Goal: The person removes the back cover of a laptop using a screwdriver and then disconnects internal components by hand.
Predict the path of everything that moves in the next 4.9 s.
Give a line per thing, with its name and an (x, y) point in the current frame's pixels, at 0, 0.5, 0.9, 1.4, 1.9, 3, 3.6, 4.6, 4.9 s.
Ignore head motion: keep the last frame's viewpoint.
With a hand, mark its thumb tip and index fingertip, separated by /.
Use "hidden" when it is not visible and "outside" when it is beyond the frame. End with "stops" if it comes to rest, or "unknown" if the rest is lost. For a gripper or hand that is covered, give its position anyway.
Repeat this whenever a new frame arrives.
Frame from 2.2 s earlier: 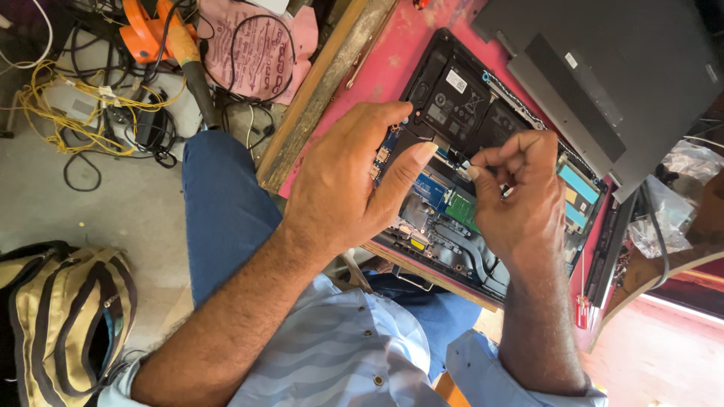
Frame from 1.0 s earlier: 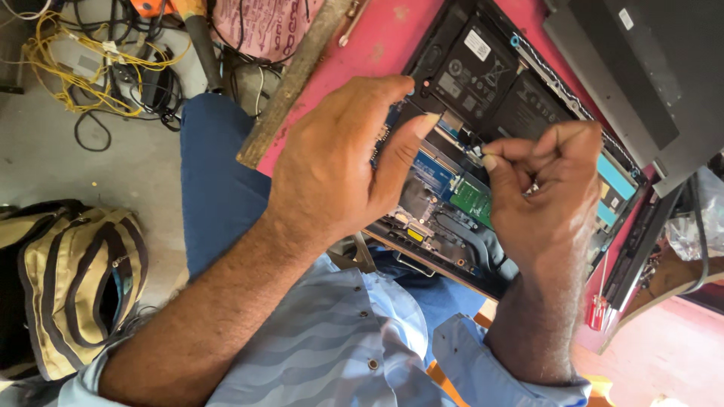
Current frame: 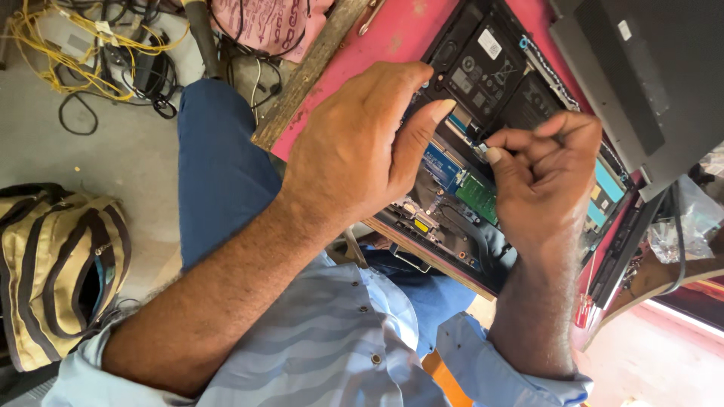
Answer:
dark gray laptop back cover: (656, 62) (656, 62) (656, 62) (656, 62) (656, 62) (656, 62) (656, 62) (708, 54) (642, 75)
small ribbon cable with white connector: (481, 148) (475, 148) (478, 148) (471, 137) (496, 142) stops
left hand: (444, 110)/(419, 80) (438, 119)/(420, 84) (441, 119)/(424, 83) (445, 116)/(430, 79) (454, 119)/(446, 85) (466, 100)/(469, 77) outside outside outside
right hand: (496, 149)/(542, 135) (491, 160)/(489, 155) (495, 184)/(485, 147) (481, 187)/(478, 141) (531, 190)/(527, 150) outside/(640, 406) (587, 377)/(590, 372) (609, 347)/(627, 339) (590, 328)/(598, 318)

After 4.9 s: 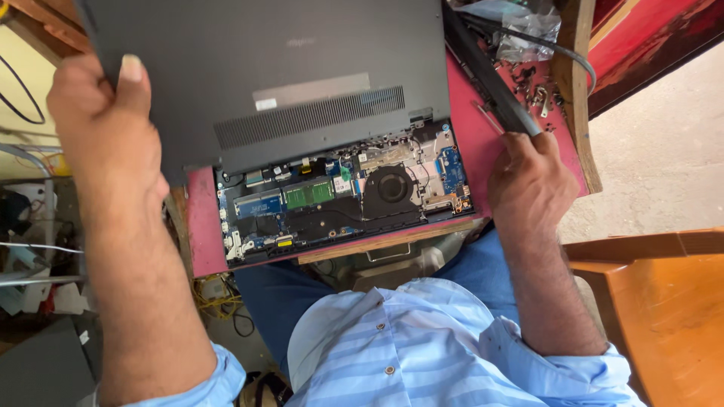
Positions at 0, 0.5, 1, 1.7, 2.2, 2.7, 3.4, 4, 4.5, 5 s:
dark gray laptop back cover: (283, 51) (274, 146) (285, 175) (291, 154) (307, 167) (306, 167) (317, 173) (316, 175) (310, 184) (324, 176)
left hand: (134, 62)/(130, 63) (167, 209)/(161, 218) (175, 226)/(177, 233) (182, 201)/(178, 212) (191, 195)/(185, 193) (194, 184)/(196, 187) (209, 194)/(198, 185) (210, 206)/(189, 185) (213, 228)/(182, 210) (222, 223)/(181, 182)
right hand: (512, 149)/(505, 137) (452, 236)/(452, 219) (448, 214)/(450, 205) (488, 196)/(490, 180) (447, 203)/(454, 178) (444, 207)/(452, 175) (446, 212)/(453, 180) (449, 218)/(453, 177) (450, 220)/(445, 185) (452, 218)/(457, 197)

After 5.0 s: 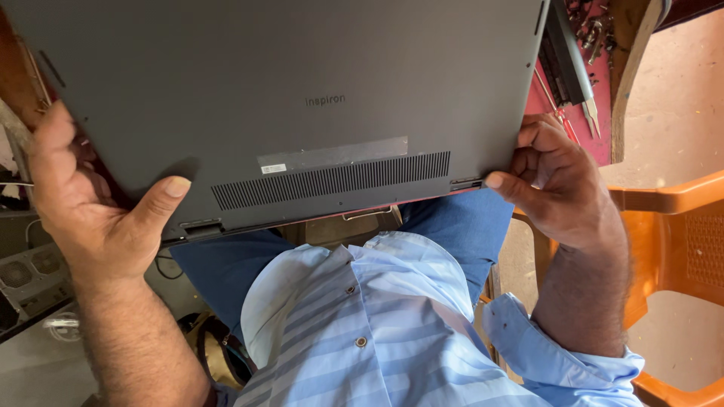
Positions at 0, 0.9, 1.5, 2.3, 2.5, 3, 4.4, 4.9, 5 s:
dark gray laptop back cover: (305, 93) (301, 95) (288, 105) (316, 57) (319, 24) outside (280, 65) (263, 66) (263, 66)
left hand: (184, 180)/(97, 114) (191, 170)/(117, 123) (174, 173)/(123, 132) (97, 165)/(23, 99) (48, 144)/outside (30, 106)/outside (68, 127)/(18, 73) (55, 159)/outside (78, 198)/outside
right hand: (489, 178)/(502, 154) (447, 194)/(472, 180) (453, 170)/(465, 166) (489, 177)/(542, 143) (505, 174)/(570, 138) (474, 139)/(524, 101) (464, 188)/(502, 147) (502, 191)/(524, 168) (504, 199)/(528, 177)

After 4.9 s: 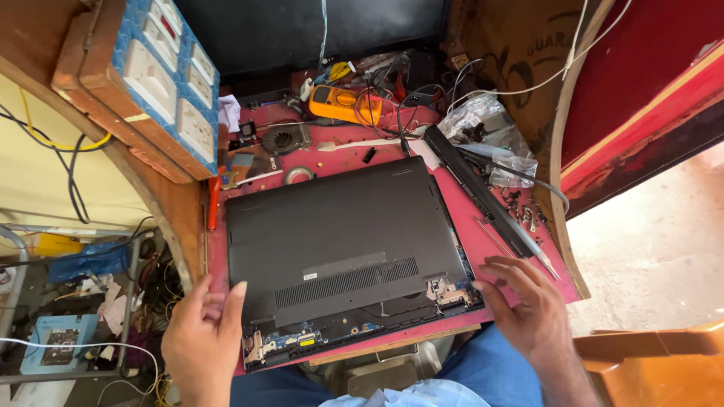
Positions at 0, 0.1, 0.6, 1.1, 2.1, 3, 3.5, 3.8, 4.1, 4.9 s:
left hand: (244, 288)/(212, 277) (251, 303)/(210, 285) (285, 342)/(226, 320) (289, 342)/(240, 318) (329, 356)/(289, 341) (453, 312)/(445, 315) (456, 310)/(445, 313) (452, 312)/(451, 303) (457, 312)/(448, 296) (455, 313)/(439, 312)
right hand: (476, 283)/(482, 266) (480, 288)/(486, 271) (460, 318)/(453, 304) (462, 321)/(449, 304) (471, 315)/(467, 294) (474, 308)/(473, 294) (472, 307)/(487, 290) (472, 309)/(487, 291) (471, 307)/(481, 283) (468, 312)/(458, 296)

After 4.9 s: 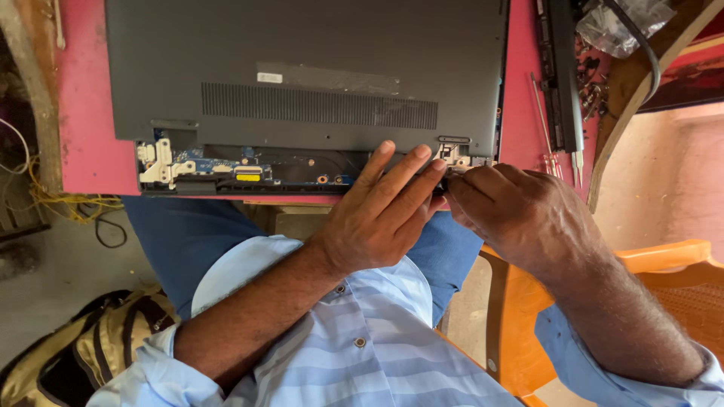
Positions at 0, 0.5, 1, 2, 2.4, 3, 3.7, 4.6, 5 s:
left hand: (441, 204)/(420, 195) (438, 204)/(416, 191) (437, 199)/(418, 185) (441, 199)/(435, 184) (449, 191)/(438, 180) (452, 197)/(441, 185) (447, 189)/(443, 173) (438, 194)/(419, 192) (445, 195)/(423, 190)
right hand: (458, 209)/(457, 187) (461, 189)/(462, 183) (460, 190)/(486, 181) (453, 187)/(472, 181) (457, 181)/(471, 187) (458, 192)/(486, 175) (467, 191)/(475, 179) (447, 190)/(468, 196) (517, 194)/(518, 167)

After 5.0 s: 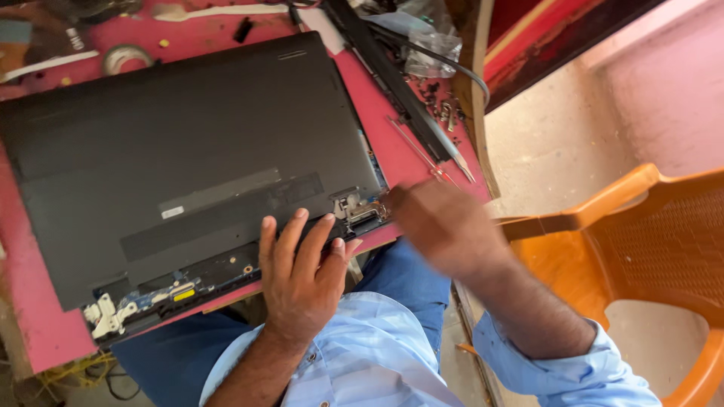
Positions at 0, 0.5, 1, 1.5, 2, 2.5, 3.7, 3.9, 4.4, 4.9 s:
gray metal tweezers: (457, 158) (456, 145) (594, 169) (408, 218) (403, 218) (420, 211) (407, 204) stops
right hand: (406, 218)/(394, 200) (469, 163)/(474, 162) (624, 173)/(605, 172) (423, 217)/(398, 209) (401, 221)/(382, 211) (410, 208)/(396, 201) (414, 202)/(399, 195) (416, 208)/(400, 197) (411, 204)/(400, 198) (411, 201)/(409, 197)

